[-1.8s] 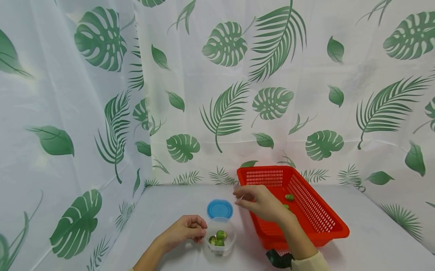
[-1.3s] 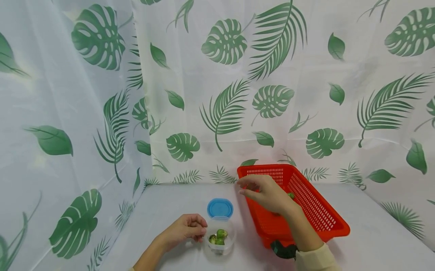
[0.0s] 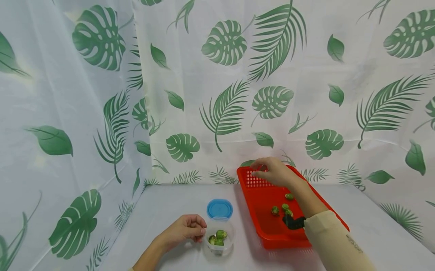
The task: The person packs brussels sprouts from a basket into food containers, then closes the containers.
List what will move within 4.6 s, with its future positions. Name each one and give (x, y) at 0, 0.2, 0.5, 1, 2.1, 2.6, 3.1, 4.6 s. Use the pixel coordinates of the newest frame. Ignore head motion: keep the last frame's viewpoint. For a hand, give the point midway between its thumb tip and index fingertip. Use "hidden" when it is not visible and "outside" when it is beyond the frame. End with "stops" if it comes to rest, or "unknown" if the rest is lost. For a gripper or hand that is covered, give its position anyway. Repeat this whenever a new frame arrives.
right hand: (258, 172) (259, 171) (260, 174) (263, 176) (268, 188) (270, 195) (272, 198) (279, 210)

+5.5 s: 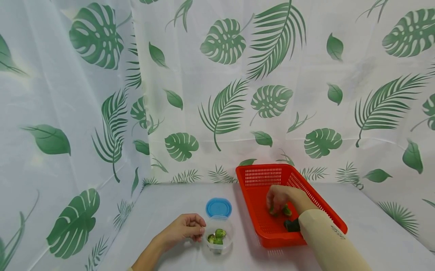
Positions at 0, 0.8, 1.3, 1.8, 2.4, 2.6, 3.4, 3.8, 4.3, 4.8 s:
green brussels sprout: (273, 211) (267, 202) (263, 194) (258, 187) (255, 180) (253, 177) (241, 170) (234, 169) (228, 170) (225, 173)
right hand: (277, 210) (272, 202) (267, 194) (263, 186) (260, 179) (259, 177) (248, 168) (243, 168) (237, 171) (233, 173)

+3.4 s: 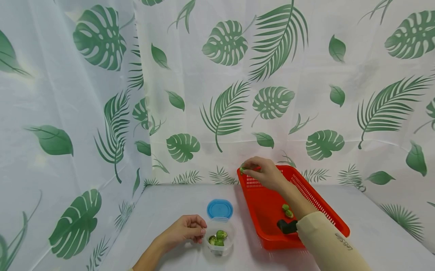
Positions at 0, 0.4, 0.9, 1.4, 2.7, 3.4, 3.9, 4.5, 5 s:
green brussels sprout: (243, 171) (236, 170) (230, 172) (226, 175) (217, 188) (221, 198) (223, 199) (222, 209) (221, 217)
right hand: (249, 169) (244, 170) (238, 173) (235, 175) (226, 186) (229, 197) (232, 199) (229, 209) (229, 216)

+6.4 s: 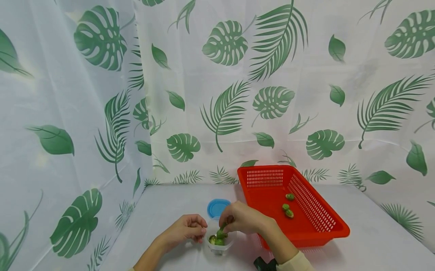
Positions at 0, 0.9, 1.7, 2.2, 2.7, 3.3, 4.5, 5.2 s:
green brussels sprout: (221, 233) (224, 237) (226, 239) stops
right hand: (228, 230) (229, 235) (230, 234) (229, 233) (225, 226) (226, 212) (229, 189) (239, 174)

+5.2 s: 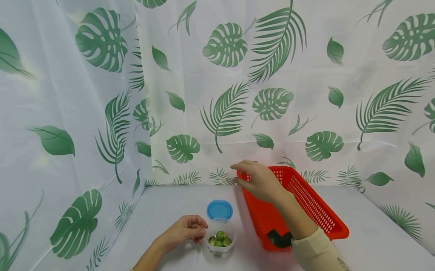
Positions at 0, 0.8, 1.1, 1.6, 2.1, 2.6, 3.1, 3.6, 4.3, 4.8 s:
right hand: (239, 174) (252, 166) (255, 167) (261, 167) (265, 168) (269, 171) (271, 174) (274, 181) (277, 190) (279, 195)

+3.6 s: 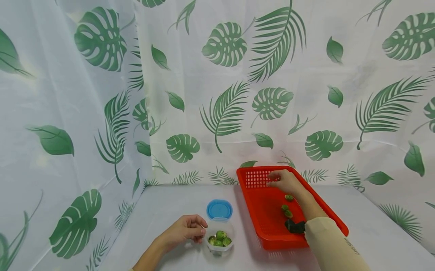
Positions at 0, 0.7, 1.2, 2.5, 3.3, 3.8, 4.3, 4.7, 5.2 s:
green brussels sprout: (285, 208) (285, 208) (285, 208) (285, 208) (285, 209) (284, 209) (282, 208) (281, 206) (278, 202)
right hand: (273, 181) (277, 190) (279, 195) (285, 200) (288, 205) (287, 206) (287, 206) (284, 203) (282, 199)

